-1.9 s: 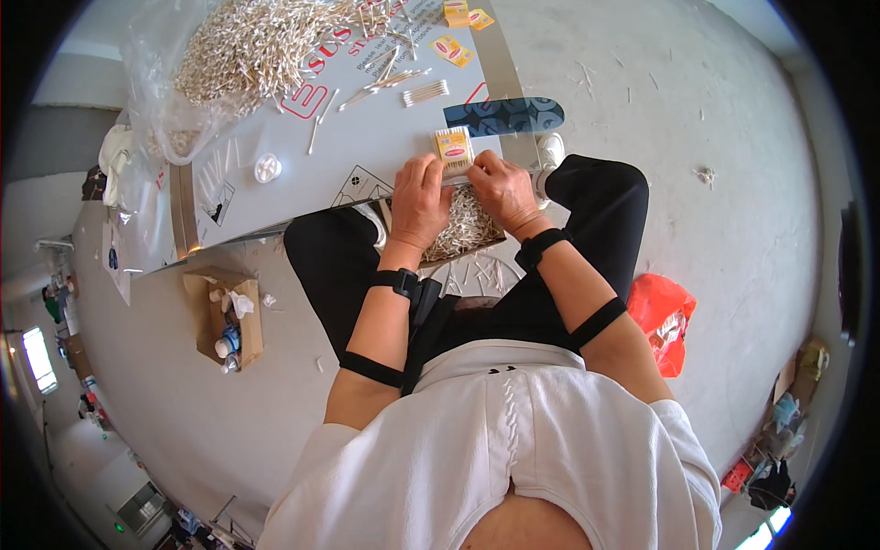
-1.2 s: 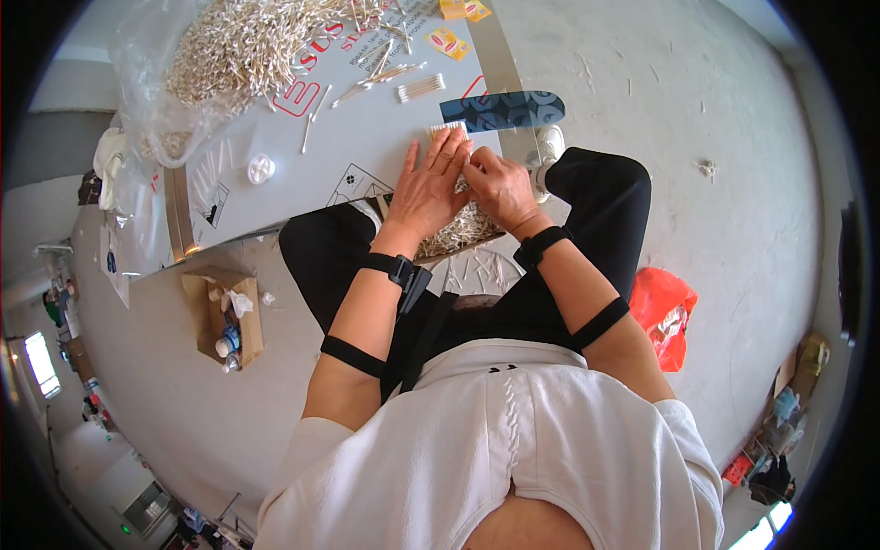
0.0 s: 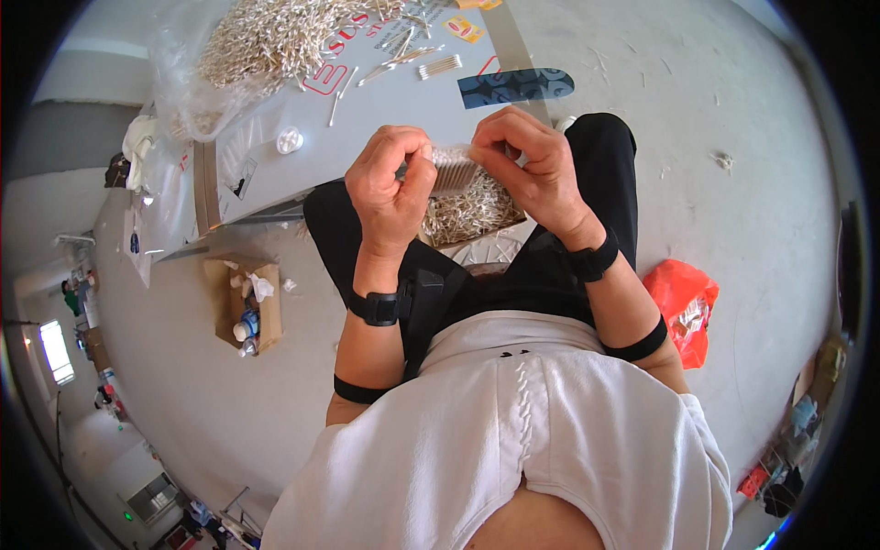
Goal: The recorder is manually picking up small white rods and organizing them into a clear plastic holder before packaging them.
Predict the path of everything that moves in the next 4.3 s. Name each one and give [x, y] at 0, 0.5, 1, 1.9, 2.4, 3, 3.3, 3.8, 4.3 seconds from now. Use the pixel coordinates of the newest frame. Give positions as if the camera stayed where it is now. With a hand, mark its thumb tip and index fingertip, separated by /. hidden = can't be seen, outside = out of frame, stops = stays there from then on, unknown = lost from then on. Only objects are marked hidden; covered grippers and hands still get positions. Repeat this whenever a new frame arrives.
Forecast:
clear bag of cotton swabs with yellow label: [452, 168] [450, 173] [457, 167] [462, 184] [449, 178] [441, 176] [441, 171] [444, 169] [461, 184]
left hand: [426, 149]/[426, 145] [416, 176]/[410, 167] [431, 195]/[429, 180] [461, 200]/[458, 171] [458, 186]/[440, 165] [462, 186]/[450, 166] [466, 177]/[455, 157] [470, 175]/[460, 156] [429, 161]/[430, 154]
right hand: [475, 159]/[480, 146] [466, 188]/[466, 141] [469, 189]/[464, 150] [476, 198]/[468, 165] [457, 189]/[456, 169] [462, 188]/[457, 179] [482, 156]/[460, 152] [478, 156]/[469, 154] [486, 158]/[488, 159]

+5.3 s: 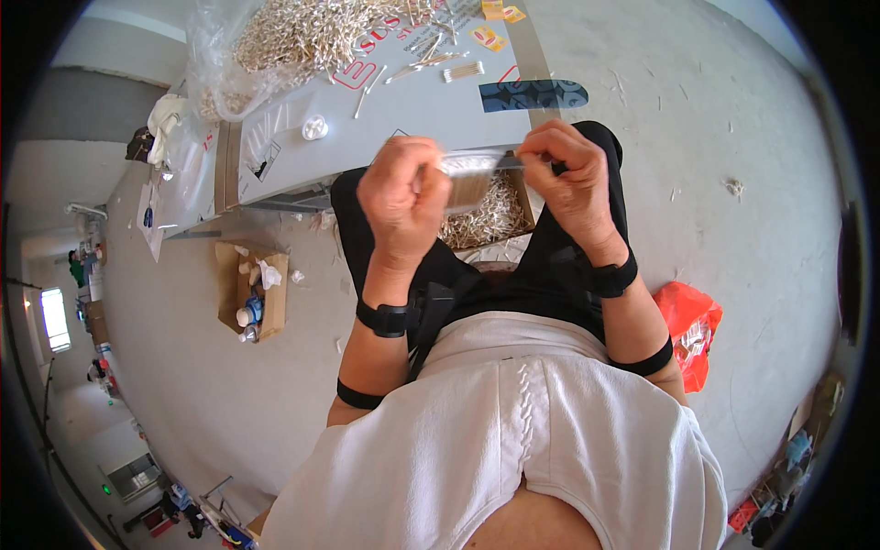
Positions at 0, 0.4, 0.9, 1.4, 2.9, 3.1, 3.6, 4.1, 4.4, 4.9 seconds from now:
clear bag of cotton swabs with yellow label: [469, 180] [479, 147] [476, 180] [480, 182] [498, 167] [496, 169] [492, 168] [507, 156] [509, 153] [502, 151]
left hand: [432, 163]/[431, 157] [473, 204]/[482, 195] [508, 205]/[481, 143] [512, 201]/[507, 170] [498, 187]/[493, 155] [512, 187]/[514, 153] [511, 184]/[513, 162] [507, 194]/[512, 163] [501, 199]/[507, 164] [490, 176]/[489, 149]
right hand: [529, 162]/[529, 156] [505, 143]/[473, 156] [476, 190]/[468, 156] [483, 184]/[473, 155] [498, 164]/[494, 141] [497, 167]/[494, 143] [497, 162]/[494, 141] [520, 159]/[516, 128] [525, 161]/[520, 132] [525, 157]/[519, 135]

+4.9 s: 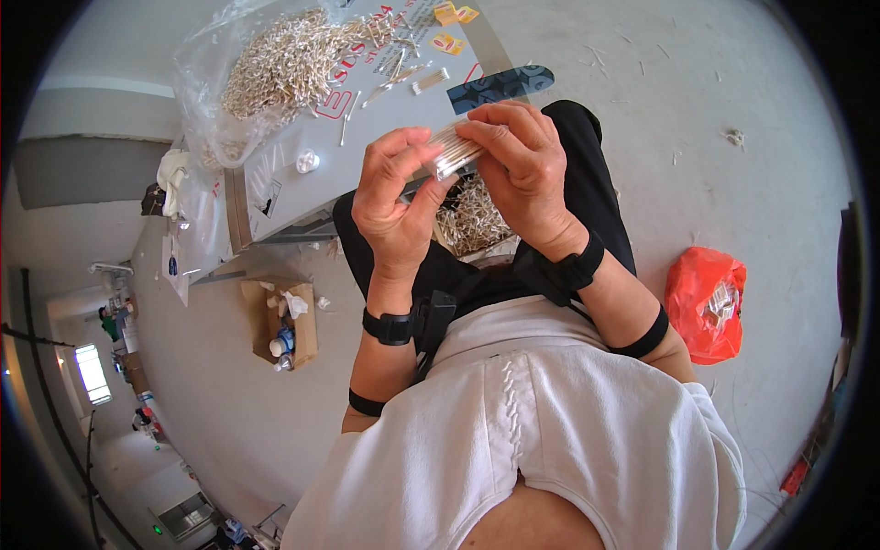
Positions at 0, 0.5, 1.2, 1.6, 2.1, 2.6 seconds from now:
left hand: [450, 174]/[439, 149] [401, 157]/[396, 136] [451, 174]/[430, 141] [428, 162]/[433, 140] [437, 179]/[435, 143] [432, 150]/[438, 148]
right hand: [483, 149]/[467, 130] [457, 162]/[454, 131] [475, 162]/[461, 129] [475, 163]/[463, 127] [478, 164]/[463, 127] [471, 141]/[460, 139]

